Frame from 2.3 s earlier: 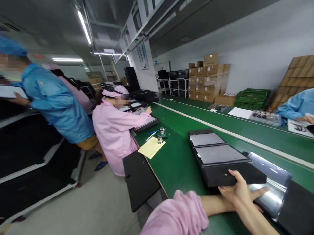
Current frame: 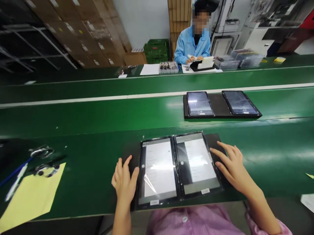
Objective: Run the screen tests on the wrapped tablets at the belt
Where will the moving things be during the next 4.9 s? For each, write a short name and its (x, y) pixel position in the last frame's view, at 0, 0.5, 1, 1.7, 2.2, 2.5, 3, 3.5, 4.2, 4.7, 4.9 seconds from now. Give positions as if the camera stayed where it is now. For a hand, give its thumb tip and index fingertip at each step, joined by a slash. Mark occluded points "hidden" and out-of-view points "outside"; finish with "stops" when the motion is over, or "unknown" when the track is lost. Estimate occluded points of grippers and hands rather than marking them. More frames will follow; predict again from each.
left hand: (134, 167)/(130, 158) (139, 173)/(131, 157) (134, 177)/(136, 163) (138, 188)/(147, 173) (144, 178)/(148, 161) (159, 161)/(161, 137) (165, 143)/(165, 133) (168, 151)/(171, 147) (162, 143)/(165, 145) (163, 132)/(163, 136) (168, 132)/(164, 141)
right hand: (217, 162)/(208, 152) (196, 177)/(191, 170) (208, 167)/(205, 158) (196, 171)/(193, 157) (225, 162)/(233, 139) (203, 137)/(201, 123) (202, 130)/(194, 130) (201, 134)/(196, 140) (202, 131)/(195, 137) (194, 126)/(191, 131) (192, 130)/(192, 134)

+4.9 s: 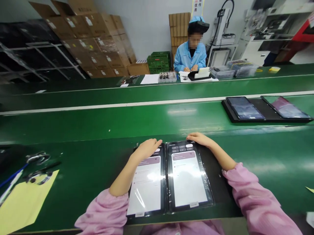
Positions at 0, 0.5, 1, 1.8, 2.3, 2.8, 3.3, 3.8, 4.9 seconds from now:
left hand: (161, 139)/(157, 148) (154, 143)/(152, 144) (156, 143)/(154, 142) (131, 170)/(131, 159) (153, 191)/(153, 173) (156, 191)/(157, 171) (156, 188)/(159, 171) (169, 165)/(168, 159) (149, 152)/(156, 146)
right hand: (185, 137)/(186, 141) (186, 141)/(185, 140) (187, 143)/(188, 140) (210, 158)/(207, 154) (204, 176)/(196, 167) (206, 170)/(200, 165) (205, 155)/(204, 150) (202, 155)/(203, 154) (202, 155)/(202, 149)

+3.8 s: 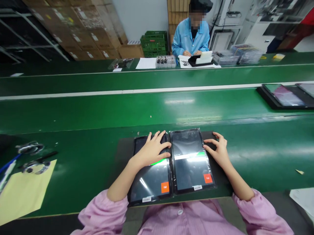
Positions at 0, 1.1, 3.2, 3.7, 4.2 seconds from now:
left hand: (171, 153)/(170, 147) (151, 141)/(157, 135) (136, 139)/(135, 131) (136, 143)/(138, 135) (130, 154)/(134, 145)

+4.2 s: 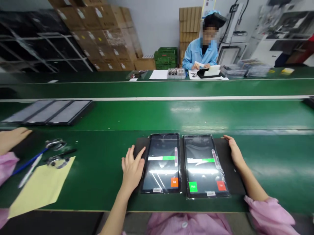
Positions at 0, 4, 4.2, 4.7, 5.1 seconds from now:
black tray with three wrapped tablets: (51, 112) (51, 112) (51, 112) (98, 113) (100, 114)
left hand: (140, 157)/(144, 149) (187, 138)/(188, 132) (141, 120)/(140, 117) (108, 122)/(114, 120) (121, 123)/(121, 118)

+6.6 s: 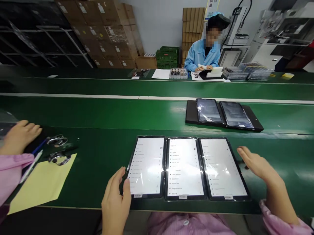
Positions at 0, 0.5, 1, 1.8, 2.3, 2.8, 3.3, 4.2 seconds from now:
left hand: (127, 179)/(125, 168) (149, 170)/(138, 160) (165, 179)/(153, 162) (173, 186)/(175, 171) (161, 183)/(154, 166) (160, 180)/(157, 164) (182, 179)/(185, 170) (142, 171)/(141, 165)
right hand: (234, 145)/(234, 149) (168, 198)/(166, 174) (219, 180)/(213, 175) (223, 177)/(213, 172) (233, 172)/(223, 168) (225, 169)/(218, 165) (231, 171)/(229, 163) (234, 171)/(232, 163)

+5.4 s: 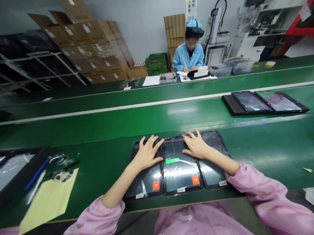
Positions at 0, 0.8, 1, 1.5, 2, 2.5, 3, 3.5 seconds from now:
left hand: (163, 159)/(163, 142) (149, 152)/(149, 145) (153, 149)/(152, 143) (150, 140)/(151, 139) (160, 129)/(160, 134) (190, 133)/(185, 139) (187, 130)/(185, 136) (185, 136)/(185, 131)
right hand: (182, 153)/(183, 144) (204, 146)/(205, 142) (190, 150)/(188, 139) (216, 135)/(212, 136) (229, 123)/(218, 125) (224, 122)/(215, 126) (213, 125)/(213, 132) (216, 123)/(210, 127)

